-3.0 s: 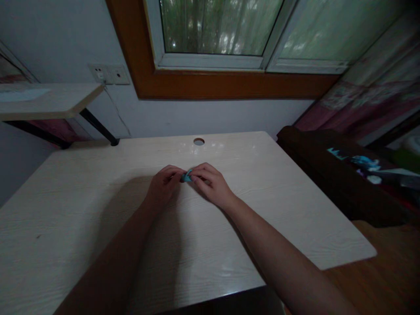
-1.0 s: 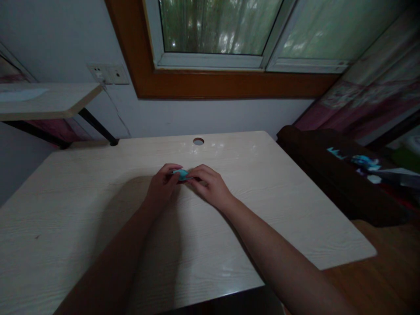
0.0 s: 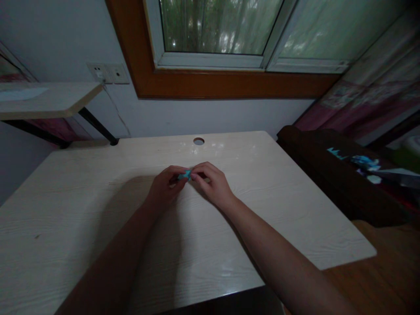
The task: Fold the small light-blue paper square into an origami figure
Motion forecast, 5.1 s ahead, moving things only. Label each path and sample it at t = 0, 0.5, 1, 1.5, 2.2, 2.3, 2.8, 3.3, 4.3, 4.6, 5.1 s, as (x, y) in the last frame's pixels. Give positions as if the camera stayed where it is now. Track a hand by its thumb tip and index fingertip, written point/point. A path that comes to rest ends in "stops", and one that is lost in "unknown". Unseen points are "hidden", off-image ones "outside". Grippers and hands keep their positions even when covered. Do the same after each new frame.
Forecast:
right hand: (194, 176)/(191, 176) (194, 174)/(194, 173) (193, 175)/(194, 173) (192, 176)/(196, 172) (198, 174)/(196, 176) (198, 175)/(197, 176) (191, 177)/(193, 169) (195, 175)/(191, 171) (194, 176)/(190, 173) (194, 175)/(191, 174) (189, 183)/(190, 175)

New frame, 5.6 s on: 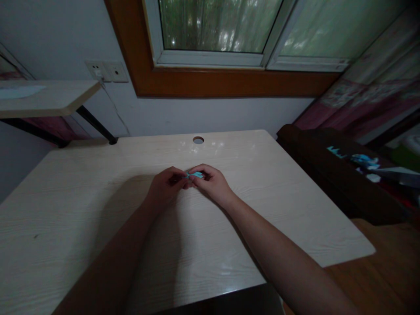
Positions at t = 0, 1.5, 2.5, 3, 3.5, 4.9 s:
left hand: (188, 181)/(185, 177) (188, 181)/(184, 169) (182, 173)/(186, 173) (186, 176)/(186, 176) stops
right hand: (191, 177)/(190, 174) (191, 180)/(199, 164) (193, 175)/(191, 174) stops

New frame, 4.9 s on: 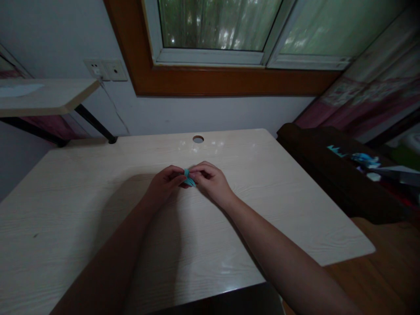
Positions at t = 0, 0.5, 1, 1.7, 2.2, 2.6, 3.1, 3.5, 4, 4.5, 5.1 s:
light-blue folded origami paper: (188, 178) (184, 170) (184, 171) (183, 172) (183, 172) (183, 173) (187, 173) (186, 172) (184, 170) (185, 169) (188, 175)
left hand: (187, 176)/(185, 175) (183, 172)/(179, 170) (184, 172)/(180, 171) (180, 174)/(181, 170) (179, 171)/(183, 169) (184, 179)/(184, 171) (186, 179)/(185, 173) (183, 176)/(180, 171) (183, 173)/(178, 164) (183, 173)/(181, 170) (184, 175)/(185, 174)

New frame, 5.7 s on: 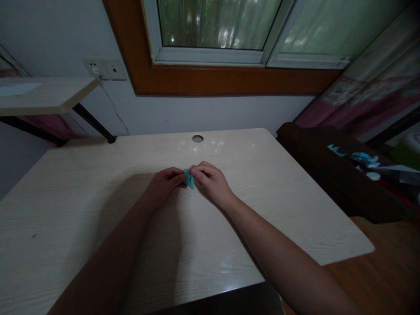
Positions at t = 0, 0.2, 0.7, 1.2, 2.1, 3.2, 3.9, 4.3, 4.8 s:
left hand: (186, 176)/(186, 176) (187, 177)/(187, 177) (187, 176)/(187, 179) (189, 179)/(189, 182) (189, 181)/(187, 186) (181, 169)/(181, 171) (181, 170)/(183, 169) (183, 173)/(184, 171) (183, 174)/(182, 170)
right hand: (192, 172)/(188, 175) (191, 173)/(189, 176) (190, 175)/(189, 176) (190, 175)/(188, 175) (192, 174)/(189, 176) (189, 179)/(189, 177) (193, 176)/(194, 175) stops

